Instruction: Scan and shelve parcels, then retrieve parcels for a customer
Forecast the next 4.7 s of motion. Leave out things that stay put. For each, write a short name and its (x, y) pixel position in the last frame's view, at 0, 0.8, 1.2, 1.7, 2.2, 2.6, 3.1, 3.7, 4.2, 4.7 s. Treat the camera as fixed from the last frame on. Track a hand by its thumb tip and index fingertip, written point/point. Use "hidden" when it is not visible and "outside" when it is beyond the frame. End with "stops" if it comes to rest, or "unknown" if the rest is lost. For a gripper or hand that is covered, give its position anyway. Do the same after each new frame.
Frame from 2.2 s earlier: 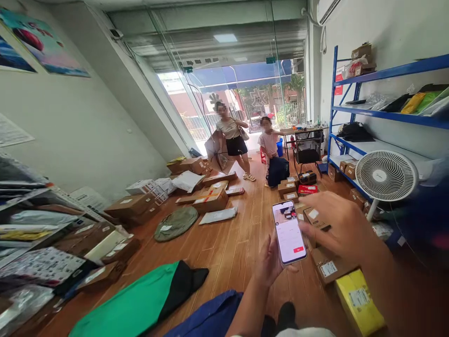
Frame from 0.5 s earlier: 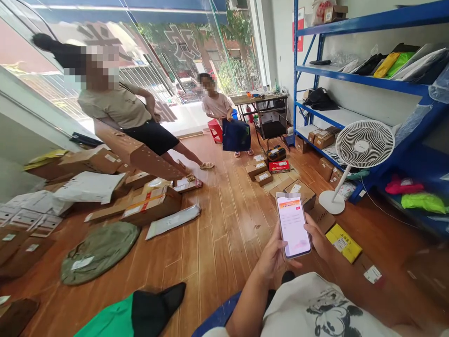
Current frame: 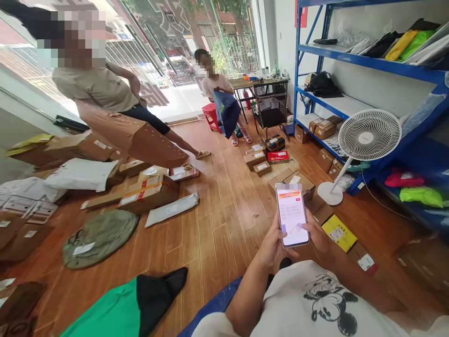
smartphone: (293, 216) (292, 217) (297, 218) (298, 218) (296, 215) (296, 215) (298, 217) (300, 220) stops
left hand: (290, 236)/(283, 205) (289, 226)/(282, 205) (294, 245)/(283, 207) (290, 243)/(286, 206) (290, 241)/(285, 203) (290, 240)/(285, 203) (291, 241)/(287, 204) (292, 247)/(290, 207) stops
right hand: (299, 226)/(292, 209) (296, 229)/(291, 207) (301, 211)/(296, 208) (314, 225)/(310, 203) (310, 236)/(309, 208) (309, 237)/(304, 211) (308, 218)/(301, 212) (307, 216)/(301, 217) (302, 217)/(300, 216) (306, 217)/(300, 219)

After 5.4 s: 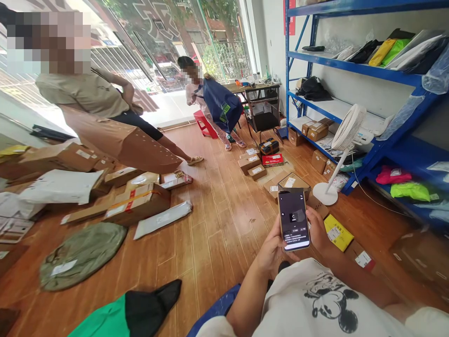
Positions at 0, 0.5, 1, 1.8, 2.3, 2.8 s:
right hand: (304, 210)/(296, 217) (305, 208)/(296, 215) (307, 222)/(298, 194) (299, 220)/(288, 192) (301, 218)/(292, 189) (297, 207)/(297, 197)

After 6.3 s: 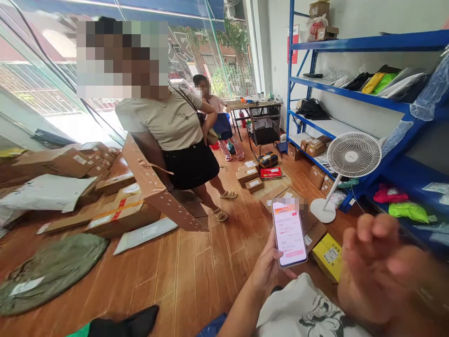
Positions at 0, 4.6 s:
smartphone: (289, 234) outside
left hand: (283, 255)/(277, 218) (422, 183)/(419, 176)
right hand: (343, 254)/(378, 257) outside

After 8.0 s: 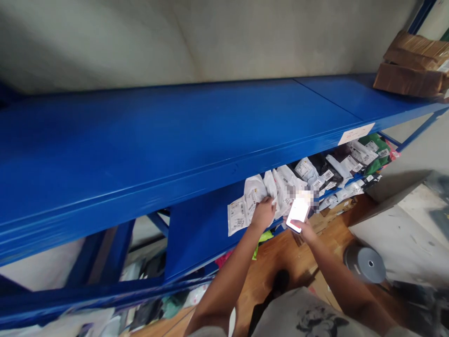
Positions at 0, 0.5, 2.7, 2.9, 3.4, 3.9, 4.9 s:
smartphone: (300, 211) (298, 198) hidden hidden hidden hidden hidden
right hand: (289, 221)/(289, 211) (289, 206)/(290, 200) unknown

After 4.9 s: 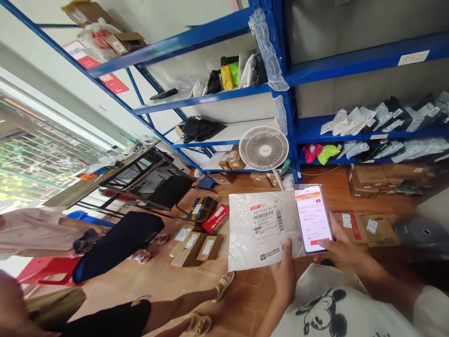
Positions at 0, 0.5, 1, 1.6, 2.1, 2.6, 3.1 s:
white plastic mailer parcel: (265, 228) (265, 226) (266, 226) (266, 226) (266, 224) (261, 214) (289, 195)
left hand: (286, 239)/(277, 231) (288, 235)/(279, 230) (286, 236)/(279, 229) (287, 235)/(278, 229) (287, 235)/(279, 229) (271, 226)/(235, 221) (295, 213)/(300, 213)

